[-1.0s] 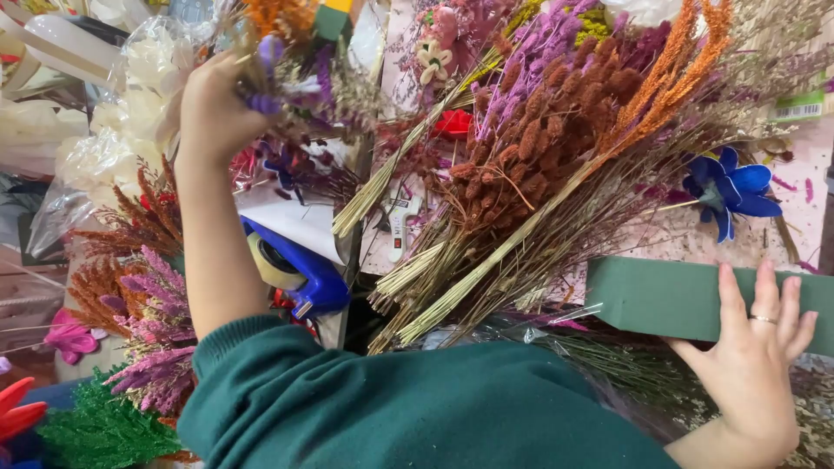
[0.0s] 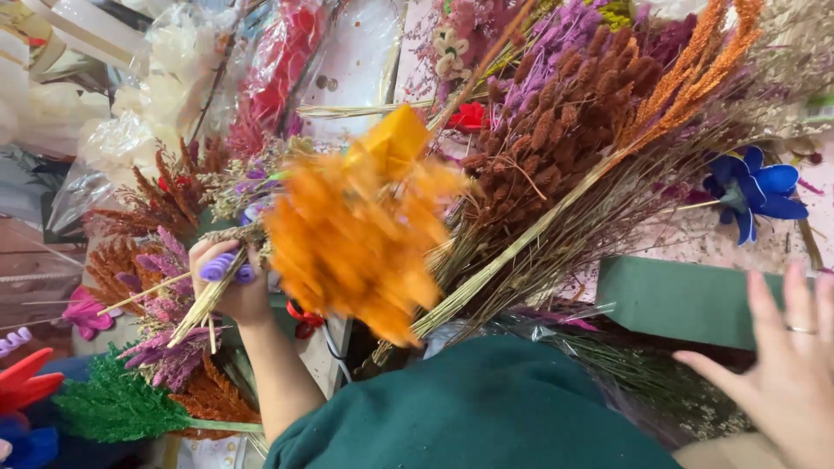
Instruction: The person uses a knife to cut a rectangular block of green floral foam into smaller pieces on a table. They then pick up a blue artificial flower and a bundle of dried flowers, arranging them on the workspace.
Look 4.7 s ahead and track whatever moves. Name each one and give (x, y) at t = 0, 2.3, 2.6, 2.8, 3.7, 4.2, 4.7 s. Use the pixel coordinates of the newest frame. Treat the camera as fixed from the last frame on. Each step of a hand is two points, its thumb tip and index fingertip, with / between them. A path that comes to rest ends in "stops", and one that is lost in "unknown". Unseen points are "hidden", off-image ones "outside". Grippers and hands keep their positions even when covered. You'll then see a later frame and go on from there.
purple flower arrangement with yellow base: (267, 202) hidden (389, 59) (311, 111) (134, 273) (127, 280) (148, 288)
orange dried hydrangea stem: (358, 241) (511, 191) (497, 186) (497, 186) (508, 241) (507, 241) (514, 236)
left hand: (245, 237)/(233, 246) (503, 271)/(494, 253) (470, 281)/(454, 249) (378, 290)/(334, 194) (198, 291)/(192, 298) (206, 297)/(196, 297) (253, 359)/(211, 333)

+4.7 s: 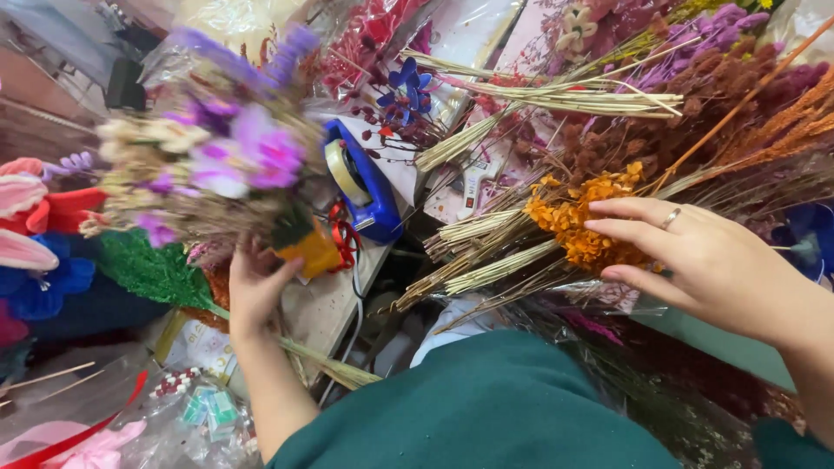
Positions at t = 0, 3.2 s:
purple flower arrangement with yellow base: (222, 163) (358, 171)
left hand: (302, 259)/(268, 223) outside

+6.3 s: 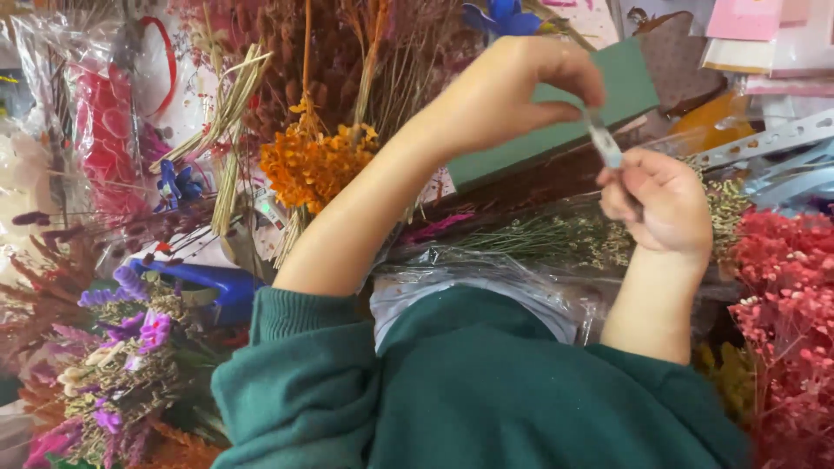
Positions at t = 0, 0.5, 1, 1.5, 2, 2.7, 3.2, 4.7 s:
thin knife blade: (603, 141) (558, 115) (546, 109) (537, 108) (536, 105) (537, 109) (536, 112) (535, 116)
left hand: (581, 119)/(598, 104) (537, 66)/(540, 65) (527, 65)/(529, 62) (516, 66)/(521, 62) (517, 64)/(522, 61) (519, 69)/(526, 60) (495, 61)/(485, 66) (492, 71)/(494, 75)
right hand: (627, 167)/(608, 175) (583, 156)/(581, 152) (568, 159)/(573, 151) (557, 158)/(563, 150) (558, 157)/(564, 149) (555, 159)/(562, 153) stops

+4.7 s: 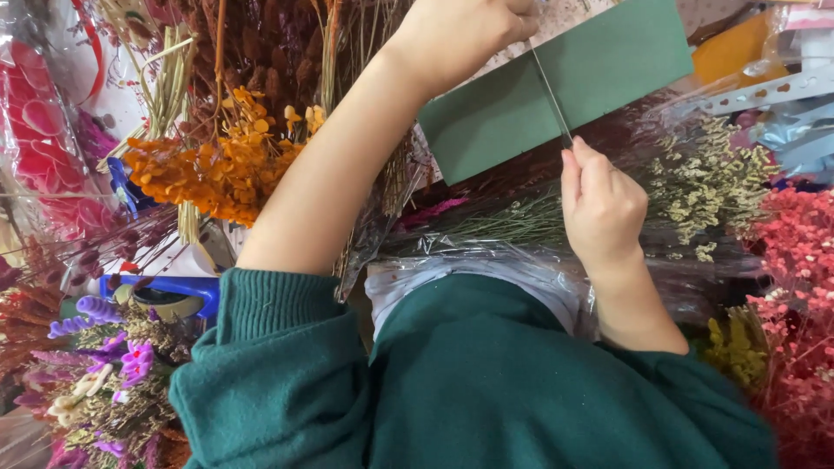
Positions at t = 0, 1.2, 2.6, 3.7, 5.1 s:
thin knife blade: (553, 96) (562, 140) (546, 151) (550, 147) (531, 103)
left hand: (500, 33)/(502, 40) (500, 55)/(500, 54) (520, 69)/(508, 60) unknown
right hand: (567, 152)/(579, 150) (560, 152)/(567, 152) (544, 156)/(552, 158) (549, 156)/(556, 157) (558, 176)/(565, 170)

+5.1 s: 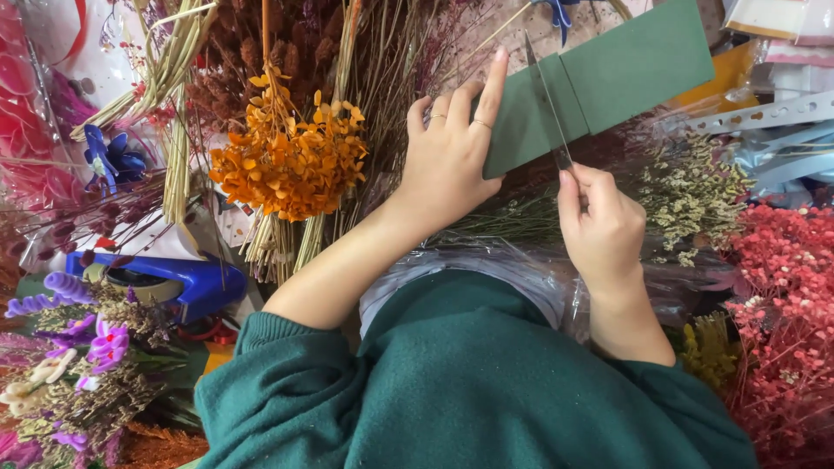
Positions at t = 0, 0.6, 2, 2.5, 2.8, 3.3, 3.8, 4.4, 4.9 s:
thin knife blade: (547, 102) (544, 101) (549, 115) (546, 113) (548, 114) (547, 112) (540, 116) (534, 120) (542, 166)
left hand: (498, 182)/(498, 62) (494, 187)/(497, 61) (528, 52)/(535, 42) (522, 28)/(528, 43) (526, 25)/(530, 41) (522, 32)/(528, 44) (501, 34)/(501, 63) (513, 55)/(497, 57) (509, 77)/(496, 73)
right hand: (567, 175)/(576, 169) (565, 174)/(573, 170) (567, 174)/(576, 172) (565, 175)/(574, 171) (564, 175)/(572, 172) (562, 175)/(571, 171) (557, 174)/(565, 174) (547, 174)/(553, 174) (540, 175)/(546, 182)

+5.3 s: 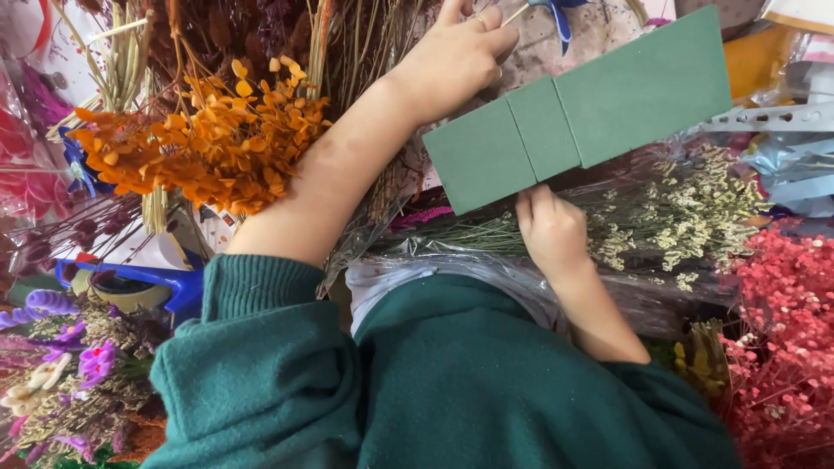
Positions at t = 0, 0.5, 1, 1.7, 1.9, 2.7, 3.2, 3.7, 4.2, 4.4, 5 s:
thin knife blade: hidden hidden hidden (520, 143) (495, 168) (483, 161) (482, 163) stops
left hand: (490, 73)/(476, 78) (492, 74)/(482, 74) (493, 75)/(498, 74) (495, 79)/(483, 73) (471, 107)/(466, 97) (460, 102)/(456, 69) (457, 105)/(446, 95) (458, 105)/(445, 98) (453, 104)/(436, 96) (457, 99)/(441, 80) (458, 102)/(441, 89)
right hand: (526, 193)/(531, 202) (527, 191)/(533, 198) (533, 185)/(538, 194) (544, 214)/(552, 215) (513, 238)/(520, 238) (505, 226)/(511, 225) (504, 224)/(511, 224) (503, 225)/(510, 225) (504, 225)/(509, 224) (503, 225)/(509, 225) (499, 218)/(505, 224)

